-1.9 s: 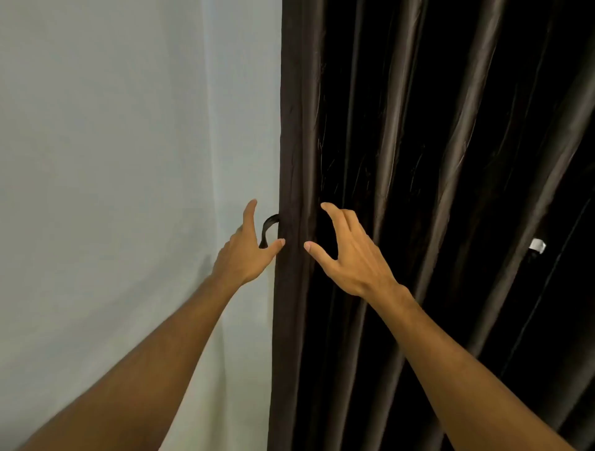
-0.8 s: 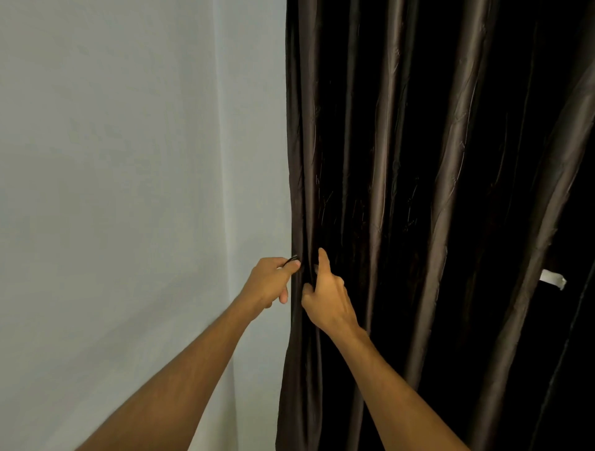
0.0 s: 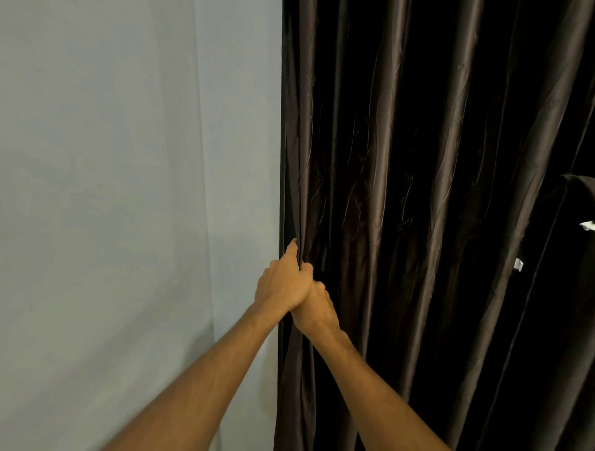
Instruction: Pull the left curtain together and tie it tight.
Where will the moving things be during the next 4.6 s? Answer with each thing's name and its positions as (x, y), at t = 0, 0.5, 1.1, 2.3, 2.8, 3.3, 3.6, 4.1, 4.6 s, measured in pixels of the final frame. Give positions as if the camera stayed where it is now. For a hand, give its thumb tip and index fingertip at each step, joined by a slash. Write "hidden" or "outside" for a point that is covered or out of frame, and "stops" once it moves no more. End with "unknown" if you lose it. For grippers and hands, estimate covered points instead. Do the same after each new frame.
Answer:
dark brown curtain: (395, 228) (401, 237) (408, 241) (424, 229) (429, 231) (431, 232) (438, 234) (454, 234) (477, 230)
left hand: (306, 258)/(294, 234) (303, 252)/(303, 266) (310, 259)/(311, 269) (345, 257)/(340, 266) (340, 257)/(336, 262) (344, 257)/(342, 263) (355, 256)/(351, 264) (375, 257)/(360, 265) (377, 258)/(367, 265)
right hand: (293, 291)/(293, 280) (308, 285)/(312, 279) (363, 291)/(358, 261) (329, 294)/(326, 295) (348, 283)/(354, 272) (402, 283)/(426, 256) (360, 294)/(370, 252) (344, 296)/(346, 282) (346, 296)/(351, 284)

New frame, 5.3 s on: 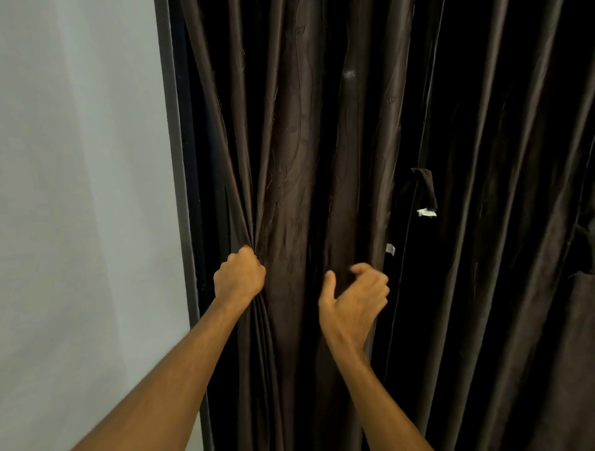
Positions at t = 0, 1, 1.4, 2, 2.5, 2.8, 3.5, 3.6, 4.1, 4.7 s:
dark brown curtain: (311, 223) (272, 217) (273, 213) (280, 207) (275, 210) (275, 211) (277, 215) (279, 217) (282, 215) (289, 217)
brown fabric tie strap: hidden hidden hidden hidden hidden hidden (306, 267) (304, 266) (305, 252) (297, 267)
left hand: (253, 256)/(251, 262) (260, 248)/(259, 258) (263, 252)/(260, 257) (276, 252)/(269, 254) (300, 242)/(263, 251) (299, 238)/(285, 256) (303, 254)/(300, 263) (304, 253)/(301, 262) (299, 245)/(293, 252) (307, 241)/(284, 247)
right hand: (331, 274)/(354, 267) (254, 284)/(258, 266) (254, 292)/(257, 276) (256, 288)/(303, 255) (264, 290)/(277, 267) (273, 288)/(274, 274) (288, 289)/(286, 277) (302, 271)/(301, 271) (307, 250)/(303, 259) (298, 268)/(288, 279)

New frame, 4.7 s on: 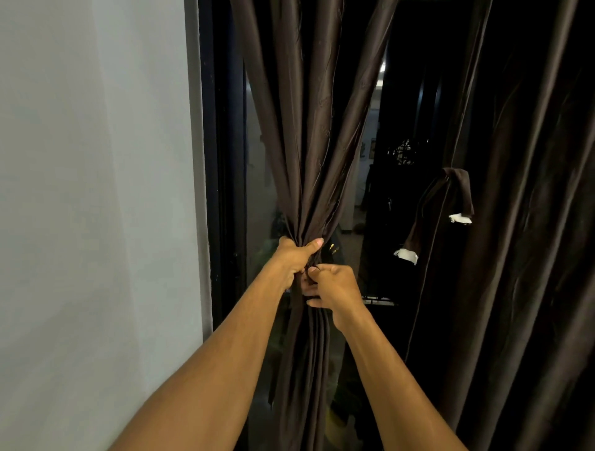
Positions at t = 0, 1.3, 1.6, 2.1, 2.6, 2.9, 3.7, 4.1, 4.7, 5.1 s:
brown fabric tie strap: (311, 267) (307, 280) (309, 279) (305, 277) (307, 273) (306, 272) (302, 269) (304, 268) (303, 266) (299, 266)
left hand: (325, 241)/(300, 245) (298, 258)/(295, 265) (300, 256)/(301, 263) (311, 262)/(300, 269) (308, 265)/(304, 274) (306, 267)/(306, 275) (298, 273)/(298, 273) (304, 277)/(305, 275) (298, 276)/(296, 279) (297, 279)/(296, 279)
right hand: (313, 269)/(301, 279) (309, 287)/(300, 282) (310, 283)/(301, 283) (299, 289)/(304, 285) (306, 280)/(303, 261) (309, 273)/(305, 266) (309, 274)/(303, 262) (308, 260)/(305, 255) (315, 260)/(308, 266) (305, 267)/(303, 261)

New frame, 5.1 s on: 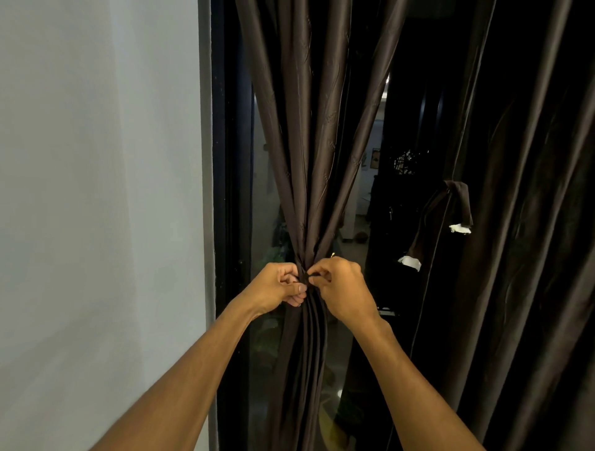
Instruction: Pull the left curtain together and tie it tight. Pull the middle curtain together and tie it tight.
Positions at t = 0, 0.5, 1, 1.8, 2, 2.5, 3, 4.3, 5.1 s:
dark brown curtain: (310, 228) (310, 229) (309, 228) (308, 228) (308, 228) (305, 206) stops
dark brown curtain: (516, 242) (516, 242) (516, 242) (516, 242) (516, 242) (516, 242) (516, 242) (551, 208) (575, 208)
brown fabric tie strap: (305, 274) (306, 275) (307, 272) (305, 271) (306, 270) (302, 261) stops
brown tie strap with white ends: (452, 186) (452, 186) (452, 186) (452, 186) (452, 186) (452, 186) (452, 186) (463, 189) (493, 183)
left hand: (304, 287)/(303, 287) (295, 283)/(294, 288) (296, 283)/(294, 297) (286, 290)/(284, 303) (293, 293)/(286, 305) (318, 319)/(307, 329) (409, 320)/(407, 326) (477, 191)/(459, 177) (518, 189)/(492, 167)
right hand: (311, 276)/(309, 269) (317, 275)/(313, 268) (320, 272)/(319, 271) (331, 260)/(325, 263) (326, 268)/(325, 269) (333, 325)/(334, 321) (437, 350)/(426, 352) (497, 234)/(526, 193) (477, 241)/(491, 194)

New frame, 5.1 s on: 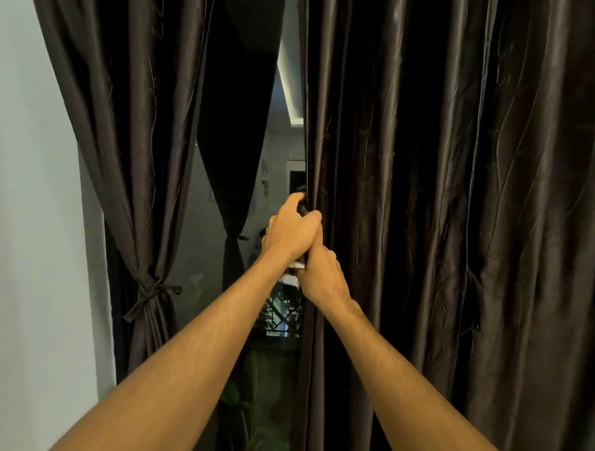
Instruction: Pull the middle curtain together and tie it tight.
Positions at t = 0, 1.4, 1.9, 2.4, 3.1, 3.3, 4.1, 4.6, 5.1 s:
dark brown curtain: (386, 228) (390, 222) (398, 226) (402, 226) (404, 223) (403, 224) (413, 222) (420, 221) (403, 220)
brown tie strap with white ends: (301, 206) hidden (324, 273) (327, 275) (333, 278) (341, 278) (357, 283) (356, 286) hidden
left hand: (318, 211)/(308, 190) (326, 201)/(320, 214) (349, 203)/(346, 221) (346, 211)/(346, 217) (346, 214)/(347, 219) (354, 213)/(354, 216) (390, 211)/(375, 221) (370, 212)/(370, 220) (365, 212)/(363, 219)
right hand: (303, 262)/(316, 216) (346, 267)/(350, 220) (327, 271)/(333, 237) (322, 267)/(334, 247) (422, 231)/(462, 226) (410, 247)/(421, 223) (360, 263)/(363, 238) (396, 254)/(410, 238) (432, 248)/(440, 247)

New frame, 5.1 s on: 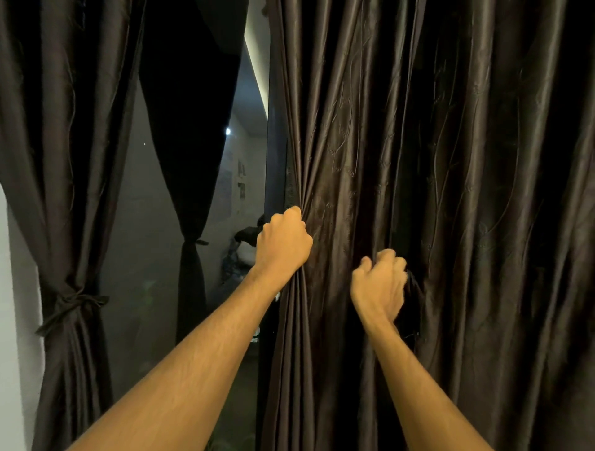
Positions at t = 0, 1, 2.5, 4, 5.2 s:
dark brown curtain: (344, 228) (321, 198) (326, 204) (318, 213) (318, 212)
brown tie strap with white ends: hidden hidden (306, 260) (303, 249) (311, 239)
left hand: (299, 220)/(297, 227) (317, 222)/(314, 225) (349, 214)/(333, 229) (302, 229)/(304, 229) (309, 229)/(304, 236)
right hand: (368, 257)/(377, 255) (275, 281)/(305, 259) (326, 268)/(314, 247) (314, 246)/(314, 250) (299, 259)/(296, 257)

